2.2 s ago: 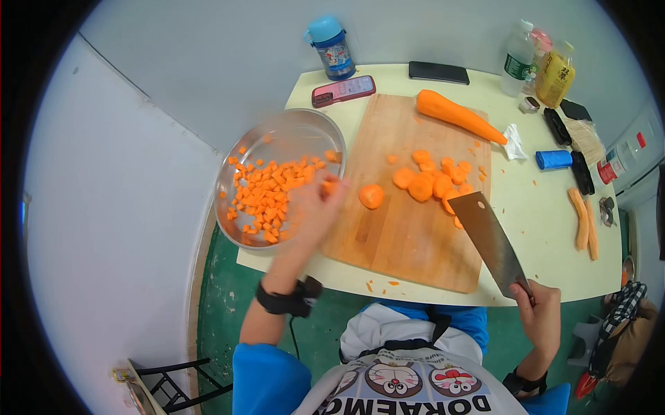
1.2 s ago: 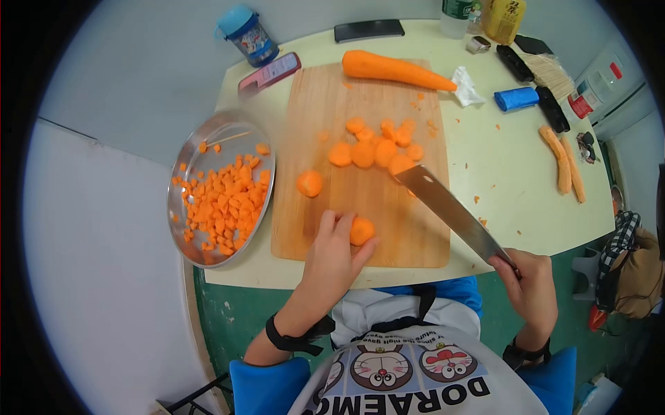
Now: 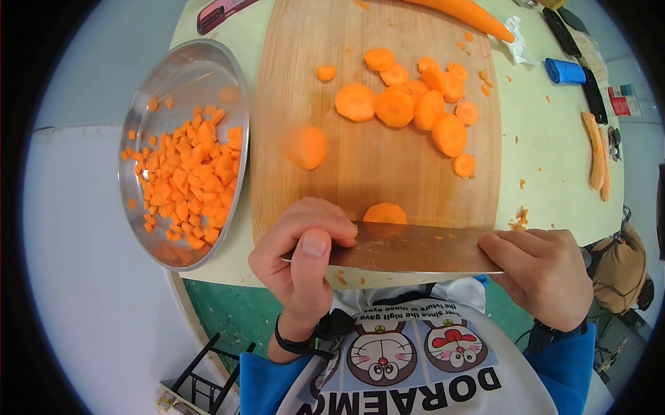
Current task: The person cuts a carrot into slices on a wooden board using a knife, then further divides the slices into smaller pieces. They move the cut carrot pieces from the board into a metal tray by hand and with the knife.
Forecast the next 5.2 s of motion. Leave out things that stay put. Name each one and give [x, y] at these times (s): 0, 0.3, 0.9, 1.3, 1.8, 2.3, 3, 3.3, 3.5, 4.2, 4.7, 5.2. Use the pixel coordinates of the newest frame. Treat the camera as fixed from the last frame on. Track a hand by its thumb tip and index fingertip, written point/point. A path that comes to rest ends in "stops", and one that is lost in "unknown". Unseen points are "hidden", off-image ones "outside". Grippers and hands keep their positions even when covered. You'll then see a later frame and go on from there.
steel cleaver: [407, 249] [409, 249] [409, 245] [407, 240] [408, 236] [411, 248] [478, 217] [437, 244] [445, 223] [443, 226] [417, 265] [416, 256]
left hand: [315, 233]/[343, 228] [311, 233]/[343, 228] [297, 217]/[336, 221] [306, 213]/[345, 219] [308, 203]/[347, 212] [330, 302]/[279, 243] [404, 231]/[371, 206] [320, 256]/[276, 208] [351, 272]/[307, 243] [376, 242]/[325, 204] [339, 203]/[358, 177] [344, 193]/[371, 174]
right hand: [496, 268]/[497, 251] [495, 270]/[499, 254] [505, 269]/[505, 260] [499, 265]/[501, 252] [497, 258]/[498, 248] [526, 288]/[534, 267] [527, 273]/[535, 265] [500, 288]/[507, 282] [508, 280]/[516, 273] [505, 280]/[514, 270] [477, 295]/[489, 292] [476, 291]/[490, 287]

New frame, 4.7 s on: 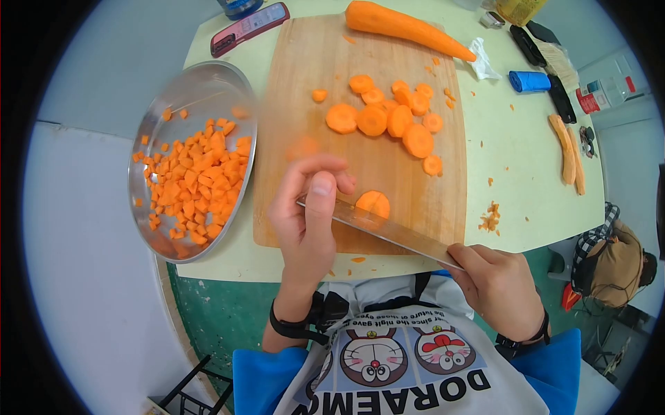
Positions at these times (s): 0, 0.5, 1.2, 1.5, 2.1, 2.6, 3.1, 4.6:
steel cleaver: [390, 232] [389, 226] [386, 221] [389, 222] [481, 169] [496, 182] [485, 183] [496, 204]
thick round carrot slice: [372, 207] [372, 207] [372, 207] [372, 207] [377, 209] [366, 196] [347, 192] hidden
left hand: [326, 174]/[340, 160] [329, 168]/[349, 159] [330, 171]/[354, 161] [325, 168]/[347, 156] [392, 227]/[372, 185] [382, 196]/[372, 180] [346, 179]/[358, 172] [385, 143]/[387, 100]
right hand: [451, 271]/[461, 265] [450, 267]/[462, 261] [453, 268]/[459, 260] [449, 260]/[462, 258] [518, 244]/[521, 240] [527, 244]/[527, 240] [518, 244]/[519, 240] [525, 257]/[525, 254]

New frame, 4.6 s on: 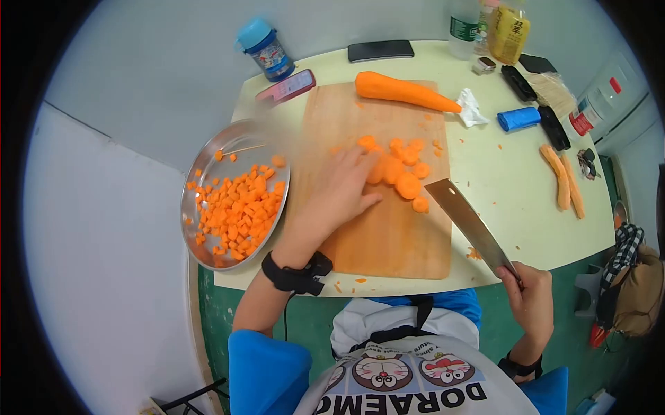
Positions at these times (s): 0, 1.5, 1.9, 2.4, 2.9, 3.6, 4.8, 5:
steel cleaver: [471, 227] [366, 246] [369, 243] [366, 242] [372, 250] [428, 209] [439, 226] [397, 245]
round carrot slice: [374, 170] [363, 238] [363, 238] [363, 238] [363, 238] [351, 226] hidden hidden
left hand: [378, 184]/[377, 152] [313, 225]/[329, 235] [317, 222]/[331, 233] [318, 220]/[331, 232] [302, 216]/[321, 216] [357, 232]/[342, 212] [324, 243]/[322, 228] [331, 254]/[321, 233]
right hand: [500, 272]/[503, 271] [430, 270]/[432, 257] [439, 268]/[431, 250] [439, 265]/[432, 254] [433, 267]/[432, 254] [472, 257]/[478, 251] [477, 268]/[484, 262] [453, 274]/[458, 266]

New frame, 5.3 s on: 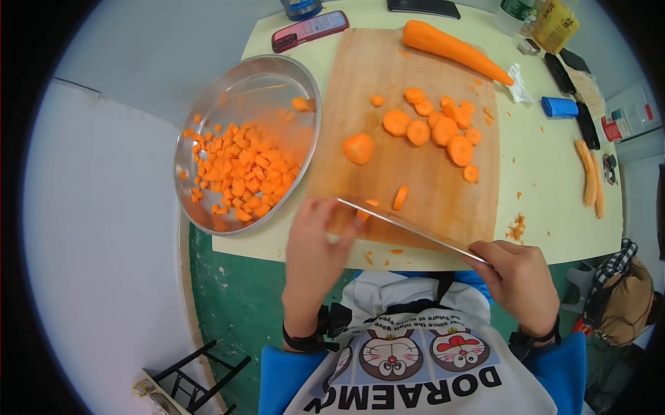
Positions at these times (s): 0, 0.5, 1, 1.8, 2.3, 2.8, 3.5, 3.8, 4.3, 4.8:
steel cleaver: [410, 227] [396, 227] [389, 226] [388, 227] [436, 195] [491, 192] [463, 209] [412, 225] [409, 217] [412, 216]
half carrot slice: [367, 210] [367, 210] [367, 210] [367, 210] [367, 210] [266, 174] hidden hidden hidden hidden
left hand: [352, 220]/[339, 213] [304, 207]/[300, 204] [327, 182]/[349, 180] [326, 185]/[353, 186] [374, 218]/[358, 196] [279, 171]/[264, 163] [375, 204]/[368, 197] [336, 174]/[353, 150] [332, 170]/[370, 177] [345, 174]/[373, 180]
right hand: [471, 263]/[481, 260] [460, 262]/[468, 257] [452, 260]/[464, 257] [452, 257]/[462, 254] [496, 257]/[501, 245] [526, 253]/[529, 249] [506, 256]/[510, 254] [470, 258]/[484, 258] [464, 252]/[478, 251] [465, 247]/[479, 246]

